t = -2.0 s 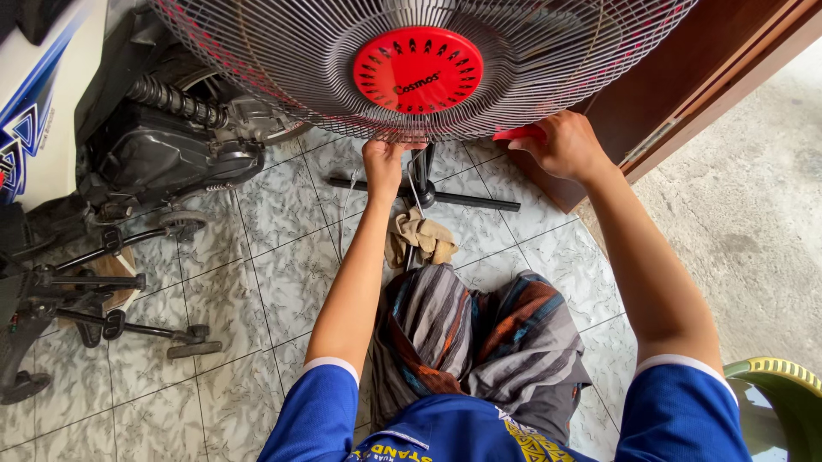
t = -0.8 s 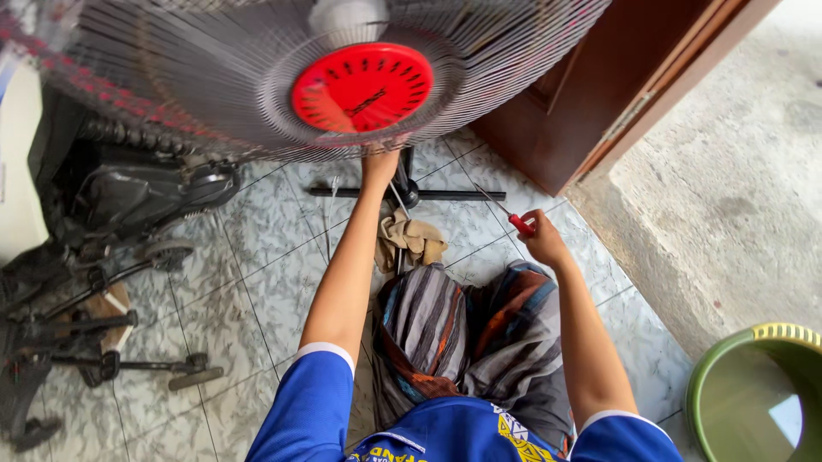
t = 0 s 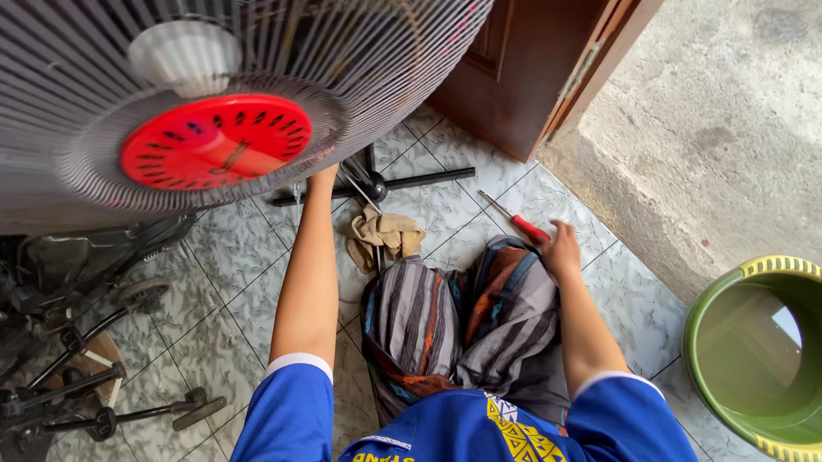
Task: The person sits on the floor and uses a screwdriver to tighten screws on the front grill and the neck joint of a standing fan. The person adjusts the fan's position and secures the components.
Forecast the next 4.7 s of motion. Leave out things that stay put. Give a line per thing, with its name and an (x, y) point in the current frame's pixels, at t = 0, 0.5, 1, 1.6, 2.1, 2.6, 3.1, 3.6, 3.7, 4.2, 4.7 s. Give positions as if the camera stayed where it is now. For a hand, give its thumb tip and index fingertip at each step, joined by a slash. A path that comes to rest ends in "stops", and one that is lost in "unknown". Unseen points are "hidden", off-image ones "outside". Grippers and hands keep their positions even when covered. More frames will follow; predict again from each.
black and red standing fan: (231, 128) (196, 147) (188, 120) (220, 120) (202, 142) (168, 142) (181, 176) (205, 175) (203, 163) (190, 153) (185, 163)
red-handled screwdriver: (520, 223) (534, 209) stops
beige cloth rag: (383, 236) (383, 236) (369, 230) (368, 237) (434, 240) (429, 240) (499, 214) (528, 231) (527, 236) (519, 235) (542, 252)
left hand: (345, 116)/(327, 111) (324, 124)/(314, 130) (308, 131)/(309, 149) (321, 131)/(326, 151) (302, 130)/(311, 155) (285, 110)/(305, 141) (302, 110)/(312, 137) (324, 116)/(329, 145) (329, 119)/(333, 147) (347, 122)/(349, 152) (360, 139)/(352, 165)
right hand: (539, 240)/(552, 221) (562, 277)/(584, 261) (379, 236)/(390, 197) (382, 234)/(375, 229) (448, 206)/(439, 195) (404, 212)/(406, 194) (503, 174)/(490, 173) (517, 190)/(524, 205) (517, 198)/(530, 203) (524, 232)/(520, 219) (518, 237)/(534, 225)

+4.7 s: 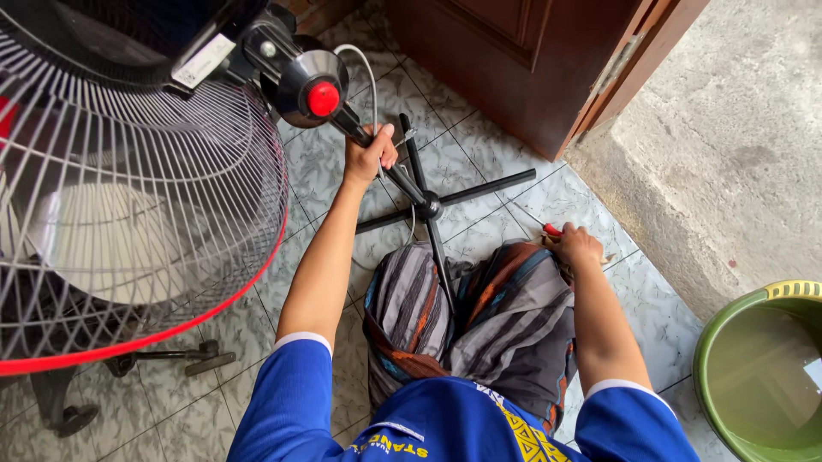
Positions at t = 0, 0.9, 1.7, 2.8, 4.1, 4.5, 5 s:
black and red standing fan: (218, 135) (243, 129) (253, 128) (249, 140) (351, 104) (365, 100) (391, 111)
beige cloth rag: (572, 259) (605, 272) (610, 297) stops
left hand: (388, 125)/(378, 150) (410, 129)/(398, 147) (391, 135)/(381, 157) (404, 138)/(392, 158) (428, 125)/(419, 143) (429, 119)/(428, 119) (415, 107)/(444, 105)
right hand: (546, 241)/(566, 231) (602, 289)/(635, 278) (571, 276)/(578, 254) (573, 285)/(578, 268) outside (581, 431)/(587, 444) (528, 301)/(532, 302)

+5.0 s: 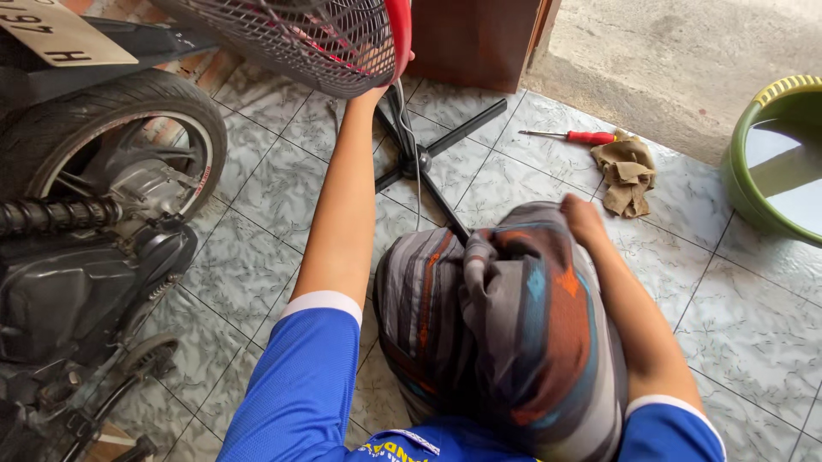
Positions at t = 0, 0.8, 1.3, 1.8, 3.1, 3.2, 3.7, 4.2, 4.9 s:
black and red standing fan: (347, 45) (342, 35) (276, 63) (247, 55) (170, 39) (160, 41) (138, 50) outside (187, 52)
red-handled screwdriver: (581, 137) (581, 137) (581, 137) (591, 130) (596, 108) stops
left hand: (373, 25)/(399, 17) (403, 5)/(405, 38) (385, 19)/(383, 51) (392, 16)/(390, 58) (336, 8)/(337, 46) (326, 10)/(329, 48) outside/(327, 41) outside/(327, 3) (361, 4)/(344, 36)
right hand: (558, 204)/(561, 204) (602, 229)/(592, 213) (595, 159)/(585, 151) (568, 153)/(574, 124) (559, 162)/(569, 122) (559, 162)/(568, 122) (560, 164)/(568, 121) (557, 163)/(567, 118) (559, 160)/(562, 113)

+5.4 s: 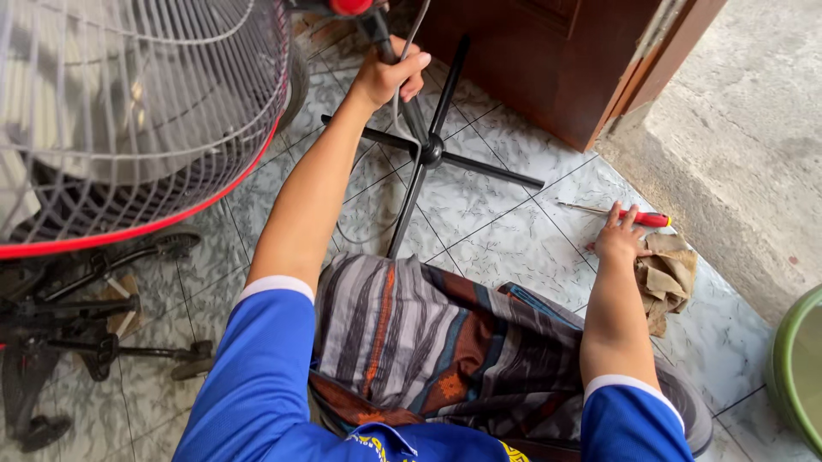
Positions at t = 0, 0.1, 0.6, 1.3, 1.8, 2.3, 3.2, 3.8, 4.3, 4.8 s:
black and red standing fan: (244, 77) (245, 76) (344, 19) (395, 50) (376, 44) (372, 49) (364, 31) (370, 50) (371, 60) (363, 46)
left hand: (425, 58)/(403, 81) (424, 68)/(403, 92) (454, 116)/(428, 134) (465, 133)/(437, 144) (462, 136)/(439, 151) (466, 133)/(443, 147) (462, 108)/(444, 129) (462, 124)/(440, 142) (465, 138)/(450, 150) (448, 152)/(460, 129)
right hand: (594, 240)/(618, 198) (596, 239)/(619, 200) (587, 237)/(622, 192) (579, 219)/(592, 199) (438, 302)/(438, 293) (470, 225)/(473, 215) (474, 274)/(468, 267) (656, 223)/(671, 209) (614, 211)/(607, 190) (595, 227)/(594, 222)

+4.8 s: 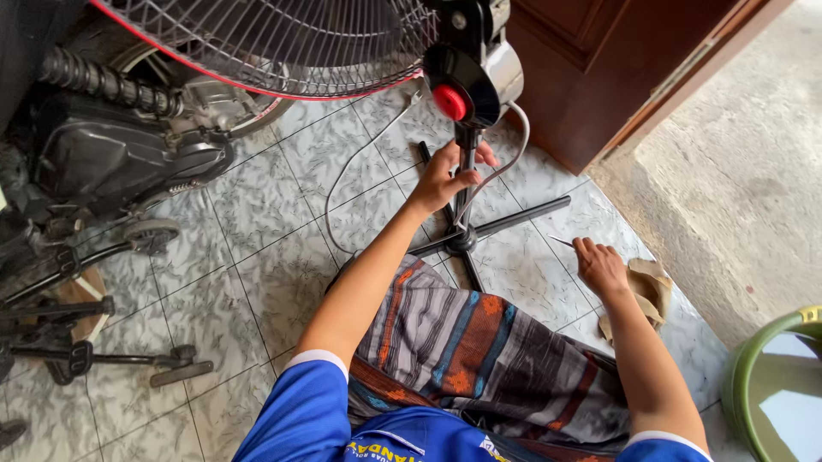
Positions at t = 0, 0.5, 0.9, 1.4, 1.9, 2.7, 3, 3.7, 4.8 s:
thin metal tool shaft: (565, 243) (548, 251) (570, 266) (516, 220) (486, 150) (549, 54) (521, 49) (503, 73) (591, 66)
left hand: (480, 178)/(488, 156) (429, 174)/(436, 167) (490, 252)/(498, 230) (446, 182)/(464, 172) (421, 89)/(459, 97) (479, 84)/(448, 42) (491, 94)/(444, 42) (495, 90)/(441, 25) (441, 42)/(432, 15)
right hand: (579, 252)/(578, 248) (552, 257)/(557, 254) (542, 254)/(555, 251) (504, 222)/(497, 206) (514, 205)/(519, 177) (557, 67)/(566, 39) (517, 42)/(522, 19) (486, 57)/(494, 43) (581, 60)/(585, 33)

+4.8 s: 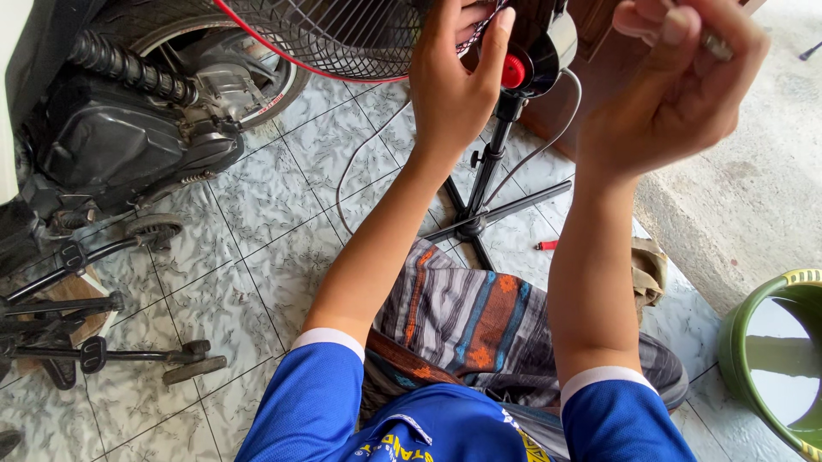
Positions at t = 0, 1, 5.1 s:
thin metal tool shaft: (696, 28) (602, 7) hidden
left hand: (505, 17)/outside (513, 48)/(500, 7) (498, 43)/(494, 14)
right hand: (689, 22)/outside outside unknown

